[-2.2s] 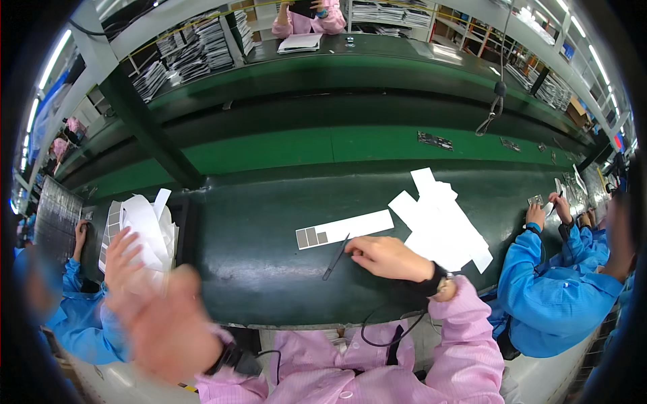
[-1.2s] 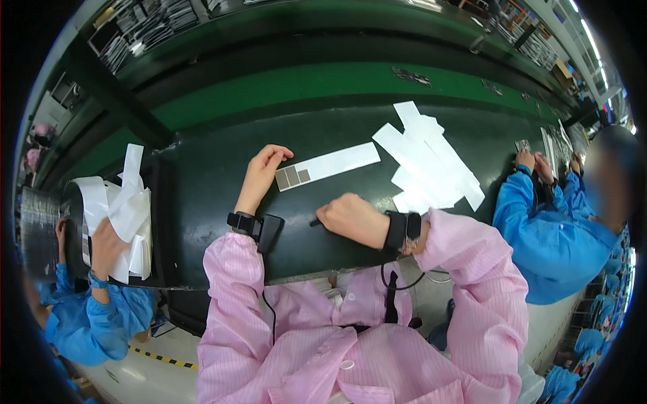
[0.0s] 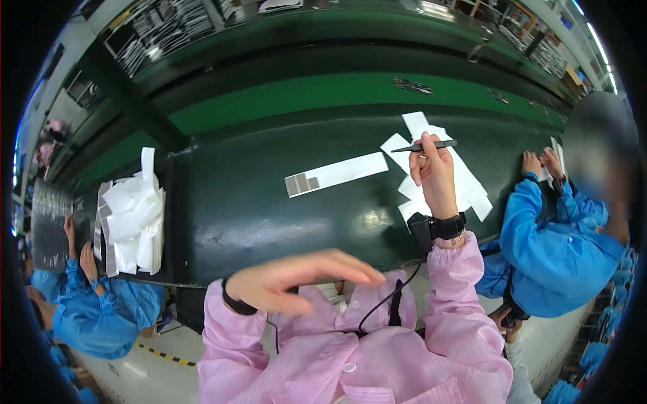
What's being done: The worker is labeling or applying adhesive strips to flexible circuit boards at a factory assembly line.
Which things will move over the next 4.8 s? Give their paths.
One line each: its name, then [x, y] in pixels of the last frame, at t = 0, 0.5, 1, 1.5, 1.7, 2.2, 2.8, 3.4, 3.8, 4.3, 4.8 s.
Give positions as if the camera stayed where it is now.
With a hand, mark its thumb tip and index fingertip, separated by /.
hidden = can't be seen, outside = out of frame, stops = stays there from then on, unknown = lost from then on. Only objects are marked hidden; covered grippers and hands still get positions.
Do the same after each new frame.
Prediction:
black tweezers: [425, 146] [378, 147] [377, 159] [373, 166] [380, 168] [374, 170] [374, 170] [372, 168] [399, 152] [428, 151] [427, 149]
white backing strip with gray adhesive pads: [337, 174] [327, 178] [350, 179] [356, 173] stops
black circuit board with gold contacts: [413, 86] [413, 86] [413, 86] [413, 86] [413, 86] [413, 86] [413, 86] [413, 86] [413, 86] [380, 85] [362, 83]
left hand: [320, 301]/[369, 277] [292, 164]/[294, 163] [326, 202]/[331, 183] [331, 206]/[334, 188] [338, 212]/[343, 186] [340, 209]/[344, 185] [340, 208]/[344, 185] [341, 207]/[347, 182] [338, 201]/[346, 182] [362, 89]/[364, 70] [353, 92]/[339, 84]
right hand: [425, 134]/[418, 146] [361, 144]/[367, 149] [355, 158]/[364, 154] [362, 164]/[364, 166] [364, 168]/[370, 169] [357, 171]/[364, 171] [358, 170]/[364, 172] [355, 166]/[360, 170] [393, 144]/[393, 152] [430, 143]/[424, 150] [429, 141]/[422, 148]

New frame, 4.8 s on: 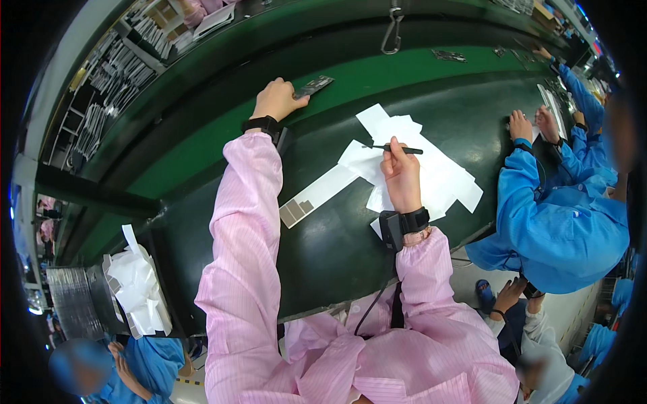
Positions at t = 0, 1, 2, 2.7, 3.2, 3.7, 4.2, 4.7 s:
black tweezers: [396, 148] [377, 153] [343, 185] [341, 198] stops
white backing strip with gray adhesive pads: [320, 191] [334, 219] [329, 239] stops
black circuit board with gold contacts: [311, 88] [305, 174] [320, 195] stops
left hand: [306, 100]/[289, 96] [332, 278]/[321, 239] [302, 227]/[287, 195] [308, 240]/[299, 220] [309, 242]/[304, 225] stops
right hand: [397, 138]/[391, 148] [375, 141]/[374, 153] [330, 181]/[338, 185] [322, 198]/[330, 201] [322, 200]/[330, 202] unknown

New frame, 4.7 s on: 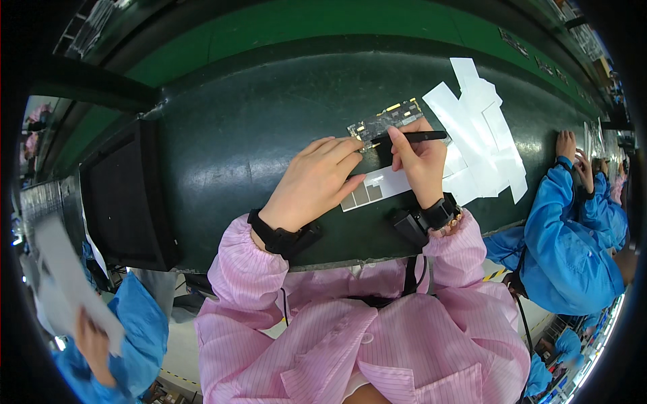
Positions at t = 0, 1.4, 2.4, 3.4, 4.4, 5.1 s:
black tweezers: [410, 136] [435, 121] [408, 147] [417, 111] hidden [398, 109]
white backing strip with gray adhesive pads: [387, 183] [394, 174] [388, 152] stops
left hand: [360, 178]/[358, 158] [371, 242]/[383, 198] [372, 204]/[373, 174] [360, 174]/[361, 151] [349, 165]/[356, 134] [349, 163]/[356, 134]
right hand: [389, 131]/[395, 137] [420, 111]/[423, 113] [387, 146]/[393, 147] [394, 105]/[397, 111] unknown

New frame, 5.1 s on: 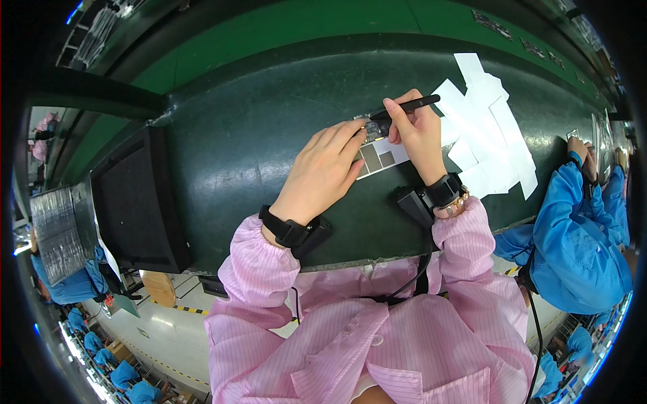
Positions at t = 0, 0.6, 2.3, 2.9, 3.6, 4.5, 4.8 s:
black tweezers: [404, 107] [446, 99] [508, 114] [489, 110] [446, 117] [398, 170] [409, 154]
black circuit board with gold contacts: [388, 123] [393, 118] [271, 27] stops
black circuit board with gold contacts: [492, 24] [492, 24] [492, 24] [467, 18] [406, 78] [390, 118] [386, 121]
left hand: [358, 163]/[363, 134] [369, 142]/[375, 117] [467, 63]/[461, 61] [452, 20]/[448, 4] [382, 93]/[379, 57] [354, 178]/[361, 133] [358, 194]/[358, 140]
right hand: [384, 103]/[391, 111] [430, 87]/[431, 88] [511, 104]/[499, 101] [496, 104]/[481, 100] [435, 120]/[430, 124] [381, 177]/[380, 180] [397, 154]/[391, 156]

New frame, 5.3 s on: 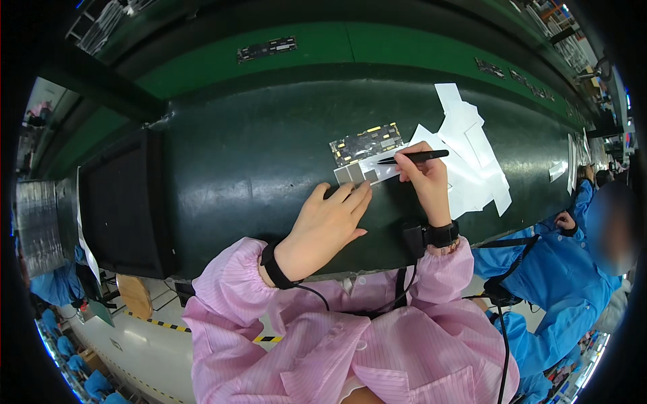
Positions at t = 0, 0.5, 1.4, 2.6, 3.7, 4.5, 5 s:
black tweezers: [414, 158] [399, 166] [460, 144] [399, 166] [398, 144] [387, 147] [386, 146]
left hand: [361, 233]/[370, 192] [358, 227]/[362, 188] [358, 216]/[365, 184] [358, 218]/[365, 187] [353, 203]/[354, 173] [348, 207]/[350, 174] [348, 206]/[350, 174]
right hand: [396, 158]/[398, 156] [377, 168]/[383, 166] [442, 135]/[441, 134] [380, 167]/[384, 167] [380, 142]/[382, 145] [368, 144]/[371, 148] unknown

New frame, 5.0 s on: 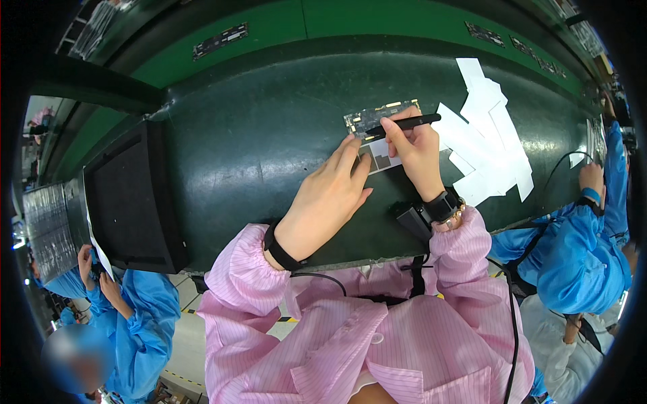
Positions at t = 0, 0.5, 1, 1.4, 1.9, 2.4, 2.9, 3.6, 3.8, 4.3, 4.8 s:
black tweezers: [405, 124] [404, 124] [402, 124] [418, 129] [417, 133] [413, 138] [411, 137] [419, 128] [411, 107] [391, 99] [387, 98]
left hand: [365, 189]/[367, 155] [363, 191]/[361, 157] [363, 189]/[367, 154] [365, 181]/[365, 154] [381, 211]/[384, 185] [380, 205]/[384, 173] [380, 205]/[384, 173] [381, 202]/[385, 172] [370, 183]/[370, 161] [359, 171]/[359, 141] [359, 174]/[359, 140]

